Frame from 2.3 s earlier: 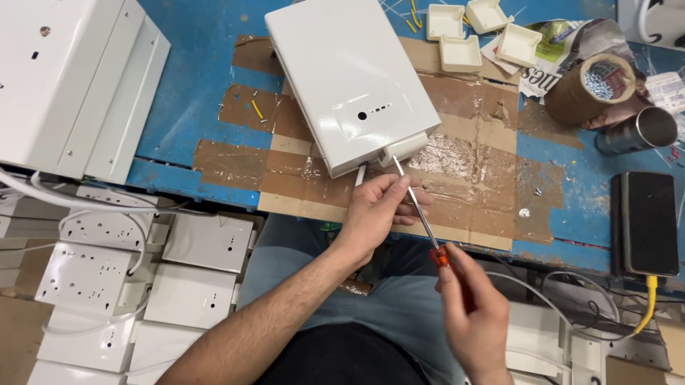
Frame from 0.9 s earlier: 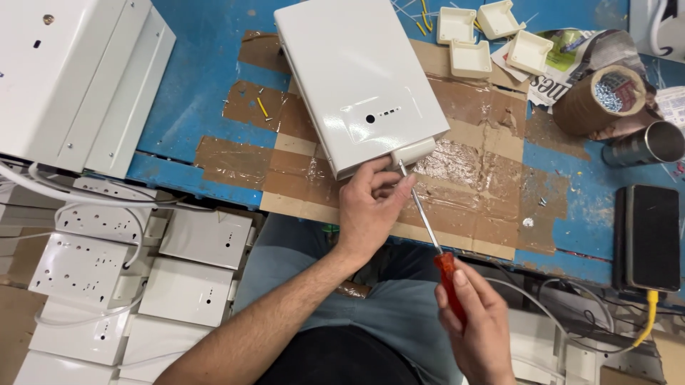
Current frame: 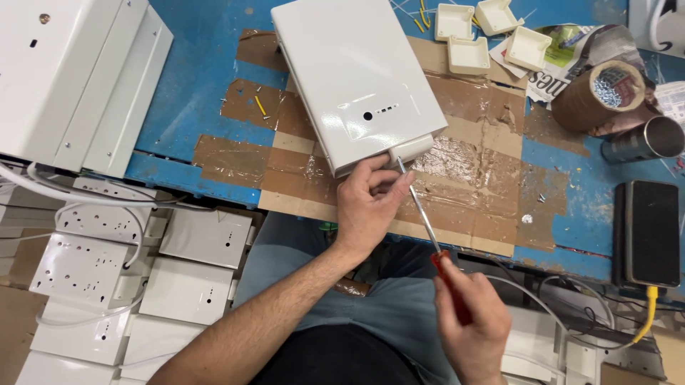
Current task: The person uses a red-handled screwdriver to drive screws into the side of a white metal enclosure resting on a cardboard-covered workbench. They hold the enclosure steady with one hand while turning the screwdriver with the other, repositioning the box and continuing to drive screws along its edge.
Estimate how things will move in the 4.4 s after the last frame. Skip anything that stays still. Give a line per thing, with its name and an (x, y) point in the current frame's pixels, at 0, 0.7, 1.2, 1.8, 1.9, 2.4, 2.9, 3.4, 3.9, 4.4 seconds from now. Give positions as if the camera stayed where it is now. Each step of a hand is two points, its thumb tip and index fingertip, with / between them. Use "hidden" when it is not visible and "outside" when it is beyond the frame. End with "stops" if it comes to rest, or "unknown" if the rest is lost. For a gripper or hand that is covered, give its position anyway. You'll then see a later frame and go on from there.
right hand: (444, 281)/(455, 252) (451, 275)/(466, 249) (470, 277)/(451, 256) (449, 280)/(449, 252) (449, 280)/(458, 252) (463, 275)/(444, 255) (475, 274)/(442, 254) (445, 279)/(466, 253) (442, 284)/(452, 254) (468, 274)/(443, 253)

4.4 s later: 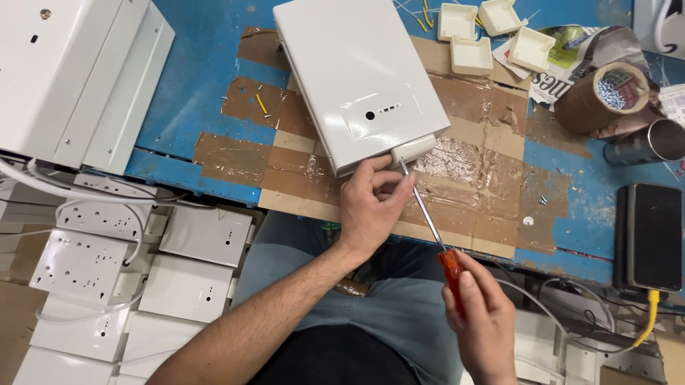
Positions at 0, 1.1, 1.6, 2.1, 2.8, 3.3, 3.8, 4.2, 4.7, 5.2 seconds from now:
right hand: (468, 276)/(443, 255) (458, 275)/(462, 246) (447, 283)/(456, 257) (461, 278)/(432, 259) (450, 281)/(446, 259) (487, 275)/(441, 258) (438, 277)/(453, 255) (437, 280)/(450, 253) (460, 273)/(435, 254) (453, 275)/(436, 262)

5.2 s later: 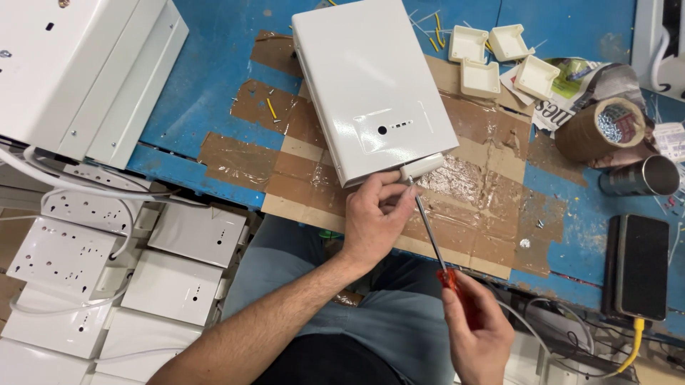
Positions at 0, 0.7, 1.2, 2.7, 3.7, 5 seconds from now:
red-handled screwdriver: (445, 271) (449, 271) (456, 298) (544, 301) (573, 337) (428, 312)
small silver screw: (539, 224) (539, 224) (539, 224) (539, 224) hidden (375, 215)
left hand: (412, 192)/(402, 179) (412, 191)/(400, 178) (404, 200)/(397, 182) (417, 274)/(412, 252) (547, 224)/(549, 218) (368, 204)/(374, 211)
right hand: (456, 289)/(439, 275) (447, 296)/(461, 280) (457, 323)/(469, 310) (533, 311)/(522, 312) (547, 337)/(539, 346) (424, 339)/(433, 318)

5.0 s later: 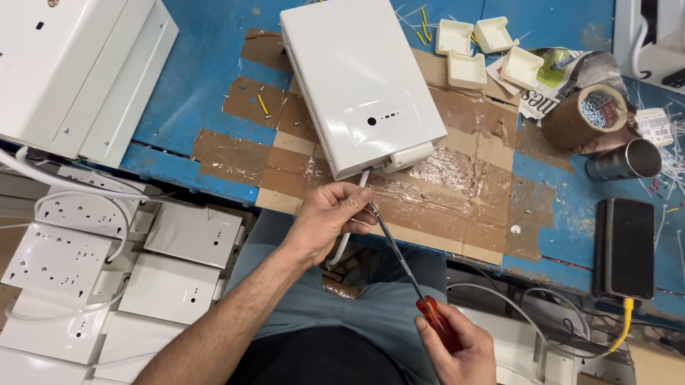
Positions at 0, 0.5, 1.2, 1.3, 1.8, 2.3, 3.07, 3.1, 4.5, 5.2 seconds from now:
red-handled screwdriver: (423, 298) (426, 302) (436, 290) (435, 289) (438, 278) (444, 275) (439, 263) (440, 264) (427, 267) (439, 264)
left hand: (363, 192)/(369, 200) (379, 198)/(382, 201) (396, 198)/(383, 172) (401, 204)/(384, 166) (398, 206)/(389, 168) (397, 206)/(391, 170) (399, 209)/(392, 170) (400, 210)/(392, 170) (339, 28)/(304, 8) (344, 27)/(310, 11)
right hand: (419, 324)/(428, 305) (434, 315)/(445, 298) (448, 304)/(427, 298) (446, 300)/(428, 294) (449, 289)/(434, 284) (452, 287)/(440, 280) (441, 277)/(440, 268) (438, 279)/(444, 267) (443, 285)/(424, 288) (455, 278)/(446, 274)

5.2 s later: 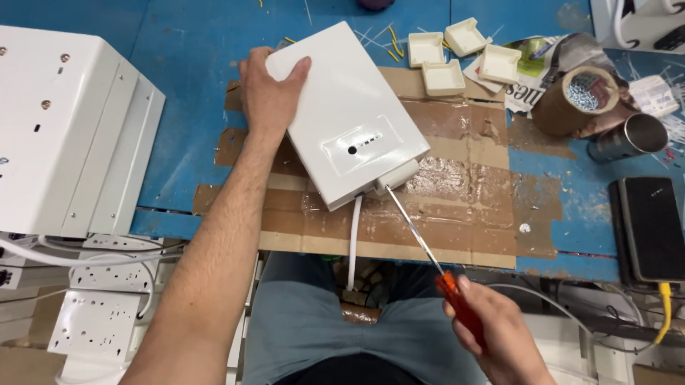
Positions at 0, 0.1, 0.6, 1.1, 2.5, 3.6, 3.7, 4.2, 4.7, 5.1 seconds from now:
right hand: (461, 288)/(453, 284) (470, 285)/(448, 302) (455, 298)/(444, 301) (460, 293)/(448, 287) (458, 295)/(443, 312) (458, 285)/(445, 285) (452, 291)/(432, 310) (443, 296)/(439, 289) (457, 284)/(448, 282) (462, 285)/(449, 283)

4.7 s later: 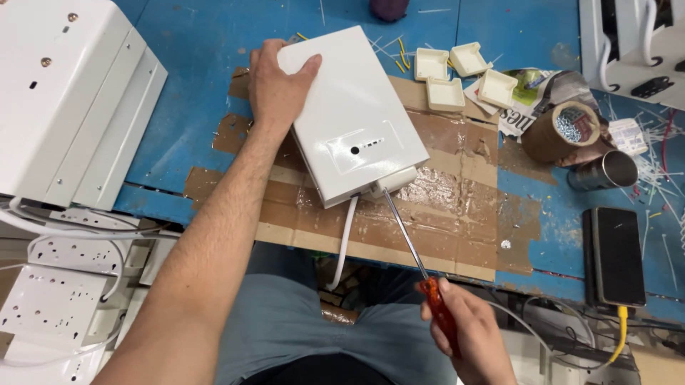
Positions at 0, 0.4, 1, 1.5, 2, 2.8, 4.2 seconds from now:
left hand: (313, 64)/(283, 49) (315, 66)/(283, 50) (316, 64)/(285, 49) (312, 63)/(280, 47) (314, 67)/(281, 50) (378, 225)/(360, 199) (400, 238)/(380, 207)
right hand: (446, 291)/(437, 290) (451, 293)/(437, 290) (446, 293)/(439, 296) (430, 302)/(437, 287) (449, 283)/(437, 298) (472, 305)/(443, 285) (443, 302)/(447, 280)

